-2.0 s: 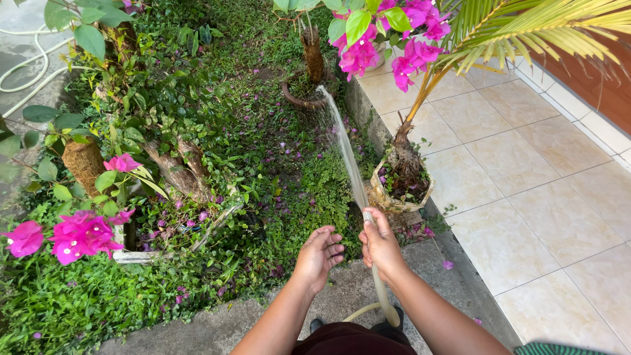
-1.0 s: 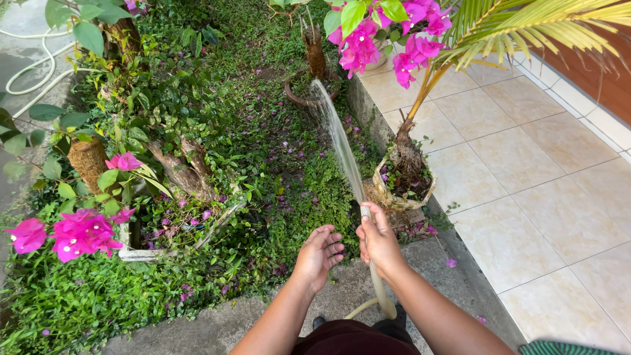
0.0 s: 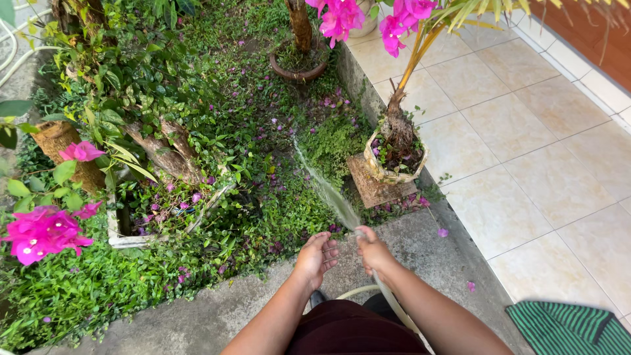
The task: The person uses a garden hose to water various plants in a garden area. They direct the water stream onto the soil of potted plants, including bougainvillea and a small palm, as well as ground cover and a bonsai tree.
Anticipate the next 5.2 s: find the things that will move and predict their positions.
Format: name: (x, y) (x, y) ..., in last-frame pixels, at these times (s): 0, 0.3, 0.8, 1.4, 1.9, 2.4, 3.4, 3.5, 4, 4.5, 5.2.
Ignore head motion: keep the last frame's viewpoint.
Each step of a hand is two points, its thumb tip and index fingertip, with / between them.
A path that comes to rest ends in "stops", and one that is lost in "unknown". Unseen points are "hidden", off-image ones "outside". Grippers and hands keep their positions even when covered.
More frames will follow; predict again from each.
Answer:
pale garden hose: (385, 292) (386, 301) (340, 290) (348, 276) (381, 240) (382, 237) (343, 267) (344, 272) (316, 340) outside outside
left hand: (324, 236)/(329, 235) (328, 244)/(332, 243) (316, 241)/(322, 240) (293, 230)/(300, 228) (296, 208)/(303, 204) (291, 230)/(296, 226) (247, 293)/(249, 286) (246, 300)/(248, 294) (235, 317)/(242, 308) outside/(261, 341) outside
right hand: (359, 237)/(355, 230) (368, 236)/(366, 226) (347, 256)/(341, 247) (337, 215)/(333, 211) (346, 182)/(342, 178) (324, 203)/(319, 201) (281, 267)/(277, 267) (278, 268)/(272, 267) (256, 275)/(252, 270) outside outside

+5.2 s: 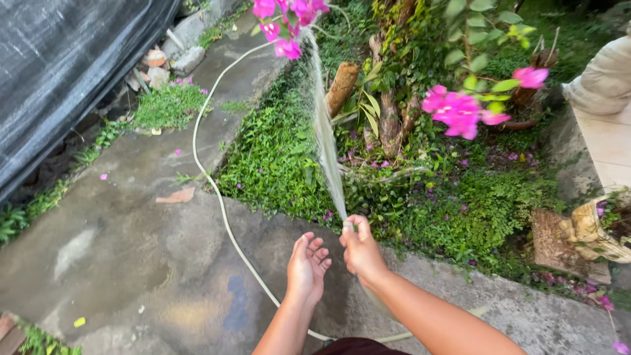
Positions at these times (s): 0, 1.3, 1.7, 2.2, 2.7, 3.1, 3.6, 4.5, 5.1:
pale garden hose: (375, 300) (272, 166) (235, 161) (206, 163) (237, 161) (209, 179) (233, 204) (309, 195) (321, 202)
left hand: (304, 238)/(311, 235) (236, 128)/(244, 129) (215, 118)/(223, 119) (199, 124)/(209, 126) (195, 134)/(208, 138) (203, 140)/(212, 146) (233, 167)/(238, 172) (325, 209)/(329, 226) (353, 232)/(346, 241)
right hand: (345, 227)/(346, 224) (263, 116)/(263, 114) (243, 110)/(244, 108) (214, 113)/(216, 111) (200, 128)/(201, 129) (227, 128)/(229, 128) (266, 160)/(266, 161) (344, 176)/(343, 177) (384, 206)/(372, 210)

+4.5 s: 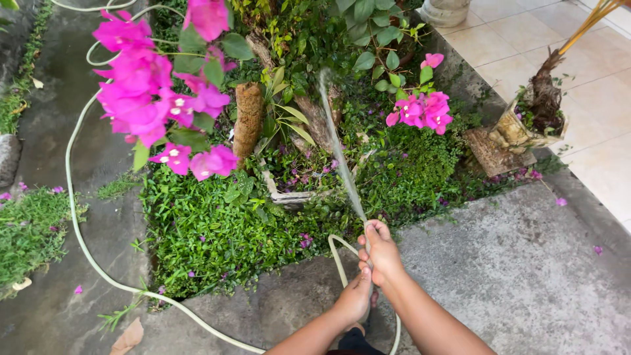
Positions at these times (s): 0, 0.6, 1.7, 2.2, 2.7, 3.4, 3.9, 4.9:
pale garden hose: (340, 268) (346, 258) (404, 321) (388, 325) (320, 331) (309, 345) (322, 346) (361, 282)
left hand: (366, 270)/(380, 283) (400, 267)/(395, 278) (435, 275)/(433, 278) (450, 300)/(447, 305) (404, 329)/(400, 335) (389, 348)/(386, 352) (401, 330)/(399, 335) (351, 224)/(356, 229)
right hand: (369, 226)/(367, 227) (408, 218)/(403, 233) outside outside outside outside outside (401, 226)/(396, 240)

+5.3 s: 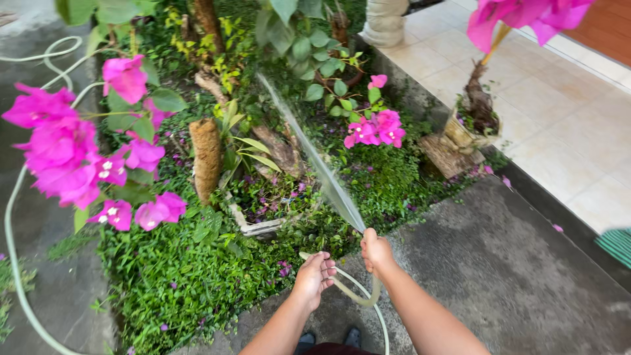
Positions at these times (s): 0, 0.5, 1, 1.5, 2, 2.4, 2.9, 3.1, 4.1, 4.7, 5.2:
pale garden hose: (361, 301) (362, 295) (360, 295) (360, 302) (364, 325) (352, 289) (379, 318) (380, 317) outside outside (284, 346)
left hand: (321, 254)/(328, 256) (315, 258)/(323, 258) (313, 260)/(321, 259) (317, 263)/(325, 263) (329, 274)/(336, 275) (334, 273)/(344, 265) (325, 276)/(335, 277) (313, 274)/(326, 276) (251, 324)/(282, 308) outside/(208, 335) outside
right hand: (366, 231)/(366, 247) (351, 233)/(353, 249) (349, 234)/(351, 250) (350, 240)/(350, 256) (346, 251)/(344, 271) (335, 249)/(326, 232) (348, 246)/(342, 243) (344, 255)/(338, 252) (273, 302)/(260, 302) (219, 307)/(204, 300) (214, 306)/(199, 302)

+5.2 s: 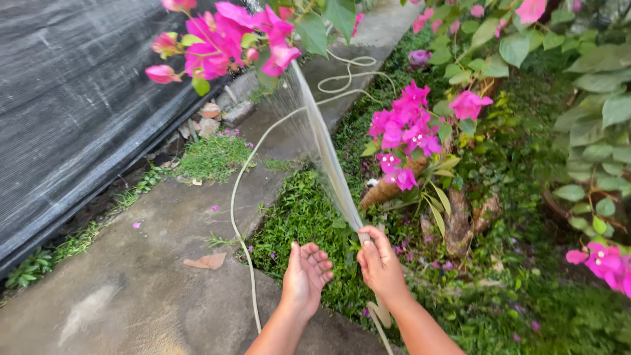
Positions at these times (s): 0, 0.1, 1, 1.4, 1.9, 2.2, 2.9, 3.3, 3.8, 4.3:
pale garden hose: (380, 314) (388, 318) (438, 352) (431, 339) (414, 326) (408, 313) (392, 319) (388, 331) (394, 341) (407, 325)
left hand: (292, 244)/(315, 250) (292, 253)/(314, 259) (323, 271)/(347, 276) (327, 264)/(350, 270) (314, 268)/(336, 273) (311, 263)/(334, 267) (299, 270)/(321, 273) (294, 275)/(316, 278) (299, 278)/(321, 281) (308, 267)/(331, 272)
right hand: (366, 245)/(360, 234) (368, 249)/(361, 238) (429, 276)/(420, 261) (414, 256)/(408, 241) (392, 241)/(385, 229) (387, 229)/(381, 217) (358, 245)/(349, 236) (339, 265)/(330, 257) (349, 267)/(341, 259) (382, 248)/(375, 238)

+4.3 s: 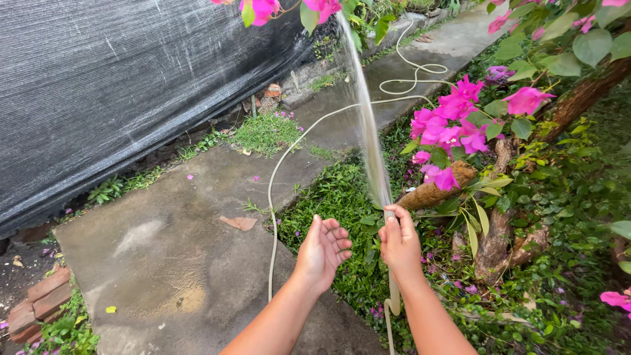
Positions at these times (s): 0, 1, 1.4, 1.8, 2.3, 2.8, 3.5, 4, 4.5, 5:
pale garden hose: (394, 296) (404, 298) (403, 298) (404, 299) (403, 300) (392, 313) (389, 314) (392, 325) (301, 330) outside
left hand: (315, 217)/(334, 226) (327, 214)/(347, 225) (330, 213)/(349, 224) (332, 213)/(351, 225) (335, 212)/(354, 223) (325, 231)/(344, 242) (274, 304)/(291, 307) (263, 345)/(280, 344) outside outside
right hand: (389, 220)/(385, 210) (401, 222)/(396, 213) (399, 224)/(395, 214) (399, 224)/(395, 214) (397, 225)/(392, 214) (373, 241)/(370, 236) (318, 309)/(317, 303) outside outside outside

